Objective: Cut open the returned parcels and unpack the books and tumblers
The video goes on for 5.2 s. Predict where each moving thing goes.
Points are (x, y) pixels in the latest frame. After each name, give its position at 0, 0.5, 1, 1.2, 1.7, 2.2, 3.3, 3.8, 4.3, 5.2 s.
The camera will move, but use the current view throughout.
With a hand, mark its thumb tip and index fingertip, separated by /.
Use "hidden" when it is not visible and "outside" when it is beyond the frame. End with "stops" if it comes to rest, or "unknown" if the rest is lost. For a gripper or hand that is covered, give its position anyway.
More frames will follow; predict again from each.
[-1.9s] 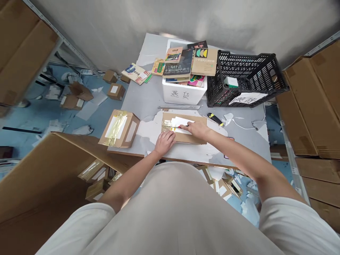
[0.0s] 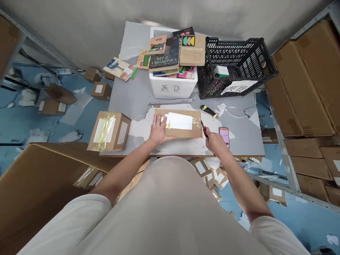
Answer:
cardboard parcel with white label: (178, 124) (179, 124) (178, 125) (178, 124) (178, 125) (178, 125) hidden (173, 130) stops
red and black utility knife: (205, 131) (210, 146) (206, 139) (204, 121) (200, 127) (201, 150) (203, 140) (194, 137) (195, 146) (208, 145)
left hand: (176, 139)/(166, 118) (176, 139)/(167, 118) (156, 113)/(158, 112) (157, 129)/(156, 129) (166, 139)/(162, 135) (169, 107)/(168, 101) unknown
right hand: (211, 139)/(208, 130) (213, 151)/(214, 140) (204, 135)/(206, 135) (203, 121)/(204, 120) (197, 130)/(198, 128) (198, 147)/(198, 145) (202, 138)/(203, 127) (203, 141)/(200, 130) (204, 149)/(201, 137) (207, 149)/(212, 137)

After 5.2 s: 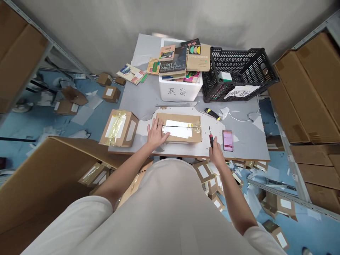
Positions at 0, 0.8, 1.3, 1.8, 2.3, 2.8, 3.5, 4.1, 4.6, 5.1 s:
red and black utility knife: (211, 140) (205, 143) stops
green and white tumbler box: hidden hidden (176, 126) (176, 126) (176, 126) (176, 126) (176, 126) (170, 127) (179, 130) (183, 127)
left hand: (169, 133)/(163, 121) (172, 147)/(172, 136) (169, 129)/(165, 118) (169, 125)/(162, 110) (171, 133)/(162, 110) (153, 129)/(161, 107) (159, 143)/(163, 115) stops
right hand: (210, 149)/(215, 137) (192, 128)/(192, 117) (196, 112)/(195, 106) (191, 154)/(190, 150) (186, 138)/(182, 137) (193, 140)/(193, 139) (200, 143)/(203, 130) (175, 135)/(172, 126) (166, 133)/(162, 128) (186, 133)/(187, 127)

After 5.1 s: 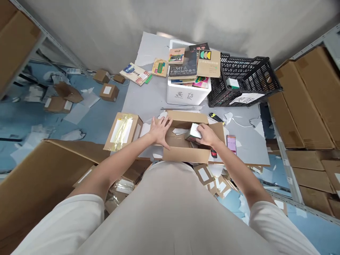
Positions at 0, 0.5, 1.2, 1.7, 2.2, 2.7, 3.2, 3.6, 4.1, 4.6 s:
cardboard parcel with white label: (188, 136) (190, 117) stops
green and white tumbler box: (194, 133) (215, 137) (194, 152) (195, 156) (196, 156) (195, 158) (195, 155) (213, 160) stops
cream tumbler with steel lid: hidden hidden hidden hidden (192, 150) (192, 151) (202, 148) (217, 127) (219, 118) (214, 119)
left hand: (170, 148)/(173, 120) (175, 125)/(176, 101) (192, 160)/(187, 143) (190, 158)/(192, 143) (187, 157)/(187, 150) (188, 157)/(187, 155) (187, 155)/(187, 151) (197, 160)/(184, 131) (197, 135)/(199, 130) (207, 141)/(193, 125)
right hand: (196, 139)/(197, 133) (218, 148)/(225, 142) (192, 162)/(192, 152) (195, 156)/(193, 144) (201, 157)/(199, 151) (190, 154)/(194, 148) (205, 150)/(208, 145) (231, 120)/(238, 115) (253, 106)/(245, 98) (237, 110)/(237, 101)

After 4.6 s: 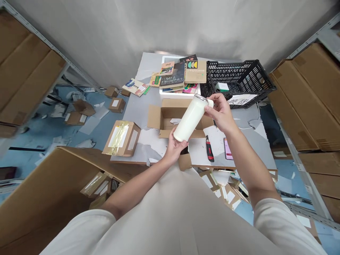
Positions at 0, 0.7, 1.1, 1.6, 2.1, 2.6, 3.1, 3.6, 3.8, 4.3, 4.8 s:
green and white tumbler box: (184, 154) (184, 154) (184, 154) (184, 154) (184, 154) (179, 157) (178, 153) (177, 151) (177, 152) (181, 151) (182, 149)
cream tumbler with steel lid: (191, 119) (192, 123) (191, 123) (193, 125) (193, 126) (194, 139) (195, 143) (182, 149) (181, 149) (183, 149) hidden
left hand: (185, 140)/(177, 127) (175, 137)/(182, 135) (182, 143)/(181, 137) (174, 139)/(185, 139) (173, 140)/(185, 139) (185, 158)/(182, 142) (183, 157)/(179, 143) (182, 158)/(177, 142) (181, 159)/(177, 141) (179, 160)/(177, 144) (180, 156)/(181, 149)
right hand: (205, 108)/(208, 101) (203, 109)/(203, 100) (204, 109)/(205, 99) (209, 110)/(209, 104) (211, 114)/(206, 105) (210, 138)/(214, 129) (204, 148)/(212, 139) (182, 156)/(183, 144) (179, 156)/(181, 146) (189, 156)/(192, 143) (186, 157)/(182, 149)

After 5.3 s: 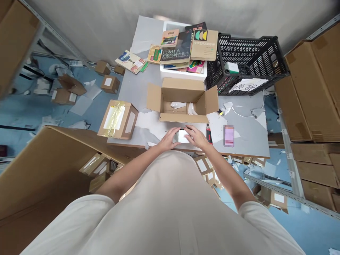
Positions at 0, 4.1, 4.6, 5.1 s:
cardboard parcel with white label: (183, 101) hidden (241, 180) (236, 209)
green and white tumbler box: (183, 136) (232, 69) stops

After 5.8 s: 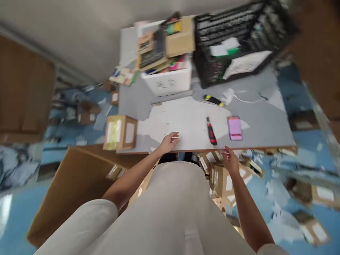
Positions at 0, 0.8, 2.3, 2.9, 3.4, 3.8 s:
small cardboard parcel with yellow tape: (120, 133) (118, 136) (177, 132) stops
left hand: (179, 142)/(178, 135) (95, 154)/(106, 147) (158, 131)/(160, 133) (159, 142)/(159, 134) (159, 138)/(160, 135) (158, 129)/(158, 137)
right hand: (222, 153)/(222, 147) (117, 118)/(122, 118) (190, 129)/(190, 128) (192, 141)/(193, 131) (189, 135)/(190, 134) (190, 125)/(190, 129)

